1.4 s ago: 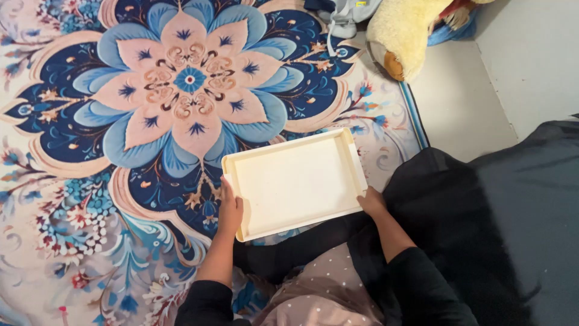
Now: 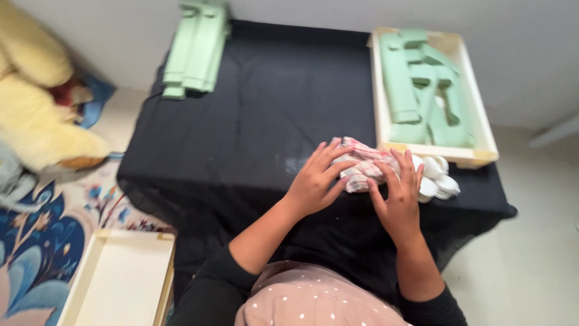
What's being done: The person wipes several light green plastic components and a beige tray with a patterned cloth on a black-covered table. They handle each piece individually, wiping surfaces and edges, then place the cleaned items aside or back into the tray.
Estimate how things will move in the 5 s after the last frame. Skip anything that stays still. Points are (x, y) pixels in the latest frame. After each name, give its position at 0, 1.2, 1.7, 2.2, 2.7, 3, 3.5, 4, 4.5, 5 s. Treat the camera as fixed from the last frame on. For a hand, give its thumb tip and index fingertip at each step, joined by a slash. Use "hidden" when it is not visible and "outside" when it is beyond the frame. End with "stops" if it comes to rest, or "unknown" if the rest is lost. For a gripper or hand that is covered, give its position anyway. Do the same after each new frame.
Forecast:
red and white checked cloth: (364, 166) (346, 167) (346, 167) (351, 148) (333, 150) (269, 162) (264, 187) (263, 171) (269, 163) (313, 87)
green L-shaped plastic leg: (398, 80) (380, 65) (351, 59) (262, 126) (269, 133) (264, 126) (258, 130) (257, 127) (271, 128) (288, 141)
left hand: (348, 179)/(354, 161) (381, 97)/(383, 78) (338, 89)/(361, 76) (244, 131)/(273, 128) (251, 134)/(280, 137) (246, 134)/(276, 134) (244, 136)/(272, 140) (245, 141)/(273, 141) (258, 148)/(282, 145) (273, 155)/(296, 156)
right hand: (370, 181)/(377, 161) (373, 104)/(388, 73) (347, 137)/(374, 95) (329, 168)/(337, 140) (331, 163)/(334, 149) (259, 177)/(248, 167) (249, 203)/(237, 192) (248, 184)/(236, 173) (257, 180)/(245, 168) (291, 109)/(292, 96)

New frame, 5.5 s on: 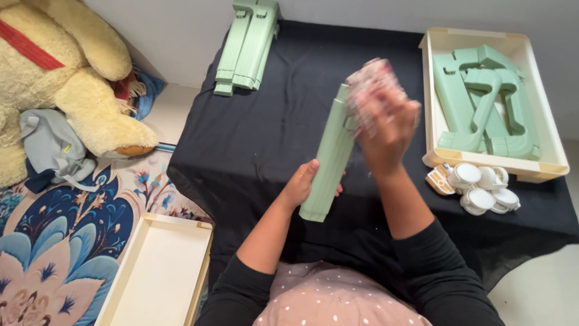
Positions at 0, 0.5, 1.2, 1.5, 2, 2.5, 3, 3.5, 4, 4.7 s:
red and white checked cloth: (375, 91) (395, 101) (385, 152) (433, 188) (365, 167) (350, 173) (374, 159) (358, 169) (325, 182) (413, 170)
green L-shaped plastic leg: (333, 149) (336, 148) (333, 136) (349, 157) (342, 180) (343, 178) (344, 174) (348, 173) (355, 171) (321, 178)
left hand: (312, 160)/(339, 166) (313, 157)/(339, 166) (323, 149)/(336, 141) (344, 184)/(333, 147) (346, 198)/(335, 160) (318, 201)/(304, 178) (318, 202)/(304, 178) (318, 203)/(306, 176) (314, 202)/(304, 176) (277, 193)/(275, 162)
right hand: (365, 110)/(367, 95) (386, 114)/(393, 98) (398, 147)/(397, 132) (475, 186)/(444, 157) (352, 188)/(350, 172) (343, 195)/(335, 179) (363, 177)/(359, 168) (352, 187)/(343, 176) (319, 203)/(310, 191) (427, 181)/(428, 166)

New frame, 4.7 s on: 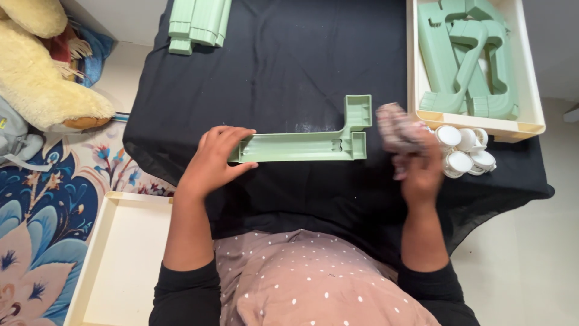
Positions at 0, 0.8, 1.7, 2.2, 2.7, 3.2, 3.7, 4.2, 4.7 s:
red and white checked cloth: (400, 134) (379, 124) (360, 119) (360, 151) (355, 148) (338, 191) (285, 187) (323, 161) (340, 128)
green L-shaped plastic leg: (303, 147) (294, 138) (293, 140) (292, 143) (291, 142) (286, 136) (221, 151) (205, 157) (251, 133)
left hand: (255, 165)/(251, 131) (333, 156)/(326, 121) (337, 159)/(322, 125) (333, 157)/(322, 124) (334, 157)/(321, 123) (252, 172)/(296, 126) (165, 160)/(216, 127) (129, 157)/(175, 121) (243, 88)/(258, 98)
right hand: (414, 146)/(416, 129) (374, 149)/(374, 126) (371, 130)/(371, 109) (352, 167)/(350, 149) (366, 160)/(365, 144) (333, 196)/(342, 181) (289, 203)/(272, 200) (334, 174)/(327, 156) (345, 147)/(336, 127)

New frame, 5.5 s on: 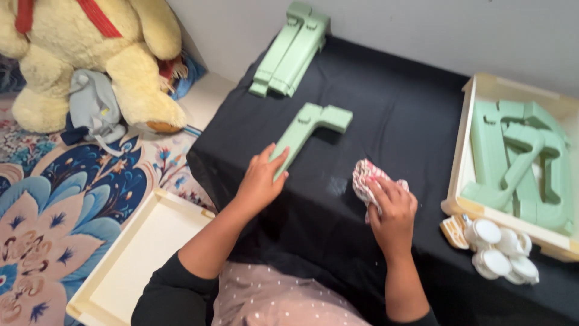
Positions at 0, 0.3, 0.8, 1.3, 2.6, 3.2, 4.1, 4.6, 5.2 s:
red and white checked cloth: (373, 184) (374, 183) (373, 187) (372, 185) (372, 184) (373, 184) (375, 185) (406, 206) (403, 208)
green L-shaped plastic leg: (295, 140) (277, 44) (280, 42) (279, 44) stops
left hand: (285, 173)/(287, 147) (278, 82)/(275, 58) (280, 68)/(279, 53) (279, 73)/(278, 49) (269, 76)/(260, 61) (270, 73)/(259, 59) (386, 158)/(394, 143) (442, 191)/(442, 177) (410, 187)/(411, 188)
right hand: (373, 203)/(370, 182) (373, 203)/(371, 182) (370, 208)/(372, 184) (370, 205)/(372, 183) (371, 204)/(372, 181) (371, 203)/(373, 181) (365, 200)/(375, 175) (406, 197)/(427, 193) (481, 183)/(504, 159)

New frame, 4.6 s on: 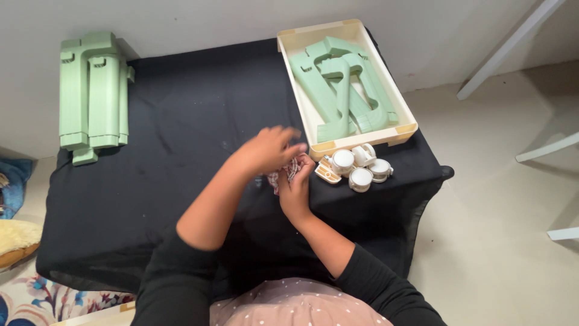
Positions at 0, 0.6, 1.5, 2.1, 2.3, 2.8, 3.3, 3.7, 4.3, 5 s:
red and white checked cloth: (286, 174) (284, 177) (271, 172) (273, 166) (274, 164) (221, 195) (258, 161) (255, 164) (252, 160) (265, 154)
green U-shaped plastic handle: (343, 96) (341, 92) (269, 118) (219, 146) (211, 154) (200, 158) (221, 159) (239, 171) (235, 177) (244, 169)
left hand: (300, 146)/(296, 134) (276, 159)/(280, 157) (241, 146)/(257, 124) (209, 150)/(217, 128) (200, 152)/(206, 133) (189, 156)/(193, 142) (210, 155)/(218, 139) (225, 162)/(248, 150) (230, 159)/(251, 152) (238, 155)/(260, 151)
right hand: (281, 167)/(294, 153) (331, 117)/(334, 90) (281, 147)/(283, 123) (259, 198)/(259, 162) (265, 180)/(265, 155) (220, 215)/(209, 208) (257, 180)/(244, 162) (251, 183)/(244, 169) (255, 203)/(252, 155) (291, 219)/(288, 177)

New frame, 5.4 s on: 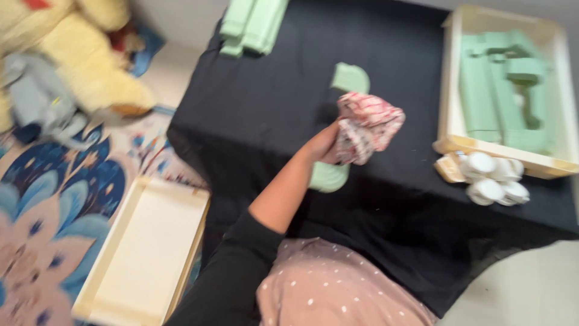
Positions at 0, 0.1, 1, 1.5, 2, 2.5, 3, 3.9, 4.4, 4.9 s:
red and white checked cloth: (366, 127) (364, 128) (407, 147) (460, 143) (426, 167) (364, 159) (328, 182) (383, 136) (381, 141) (383, 144)
green U-shaped plastic handle: (344, 129) (344, 130) (376, 193) (364, 184) (345, 158) (367, 162) (306, 126) (348, 166) (331, 78) (309, 37)
left hand: (346, 116)/(367, 119) (344, 116)/(365, 119) (363, 175)/(388, 199) (367, 166)/(385, 156) (342, 143)/(358, 135) (362, 156)/(373, 145) (294, 123)/(311, 113) (339, 156)/(356, 141) (344, 79)/(344, 50) (322, 30)/(319, 14)
right hand: (426, 203)/(442, 167) (434, 201)/(452, 166) (397, 151)/(411, 127) (453, 148)/(457, 124) (448, 172)/(432, 144) (358, 167)/(361, 144) (333, 208)/(326, 184) (374, 159)/(381, 139) (385, 149)/(391, 134) (386, 155)/(393, 136)

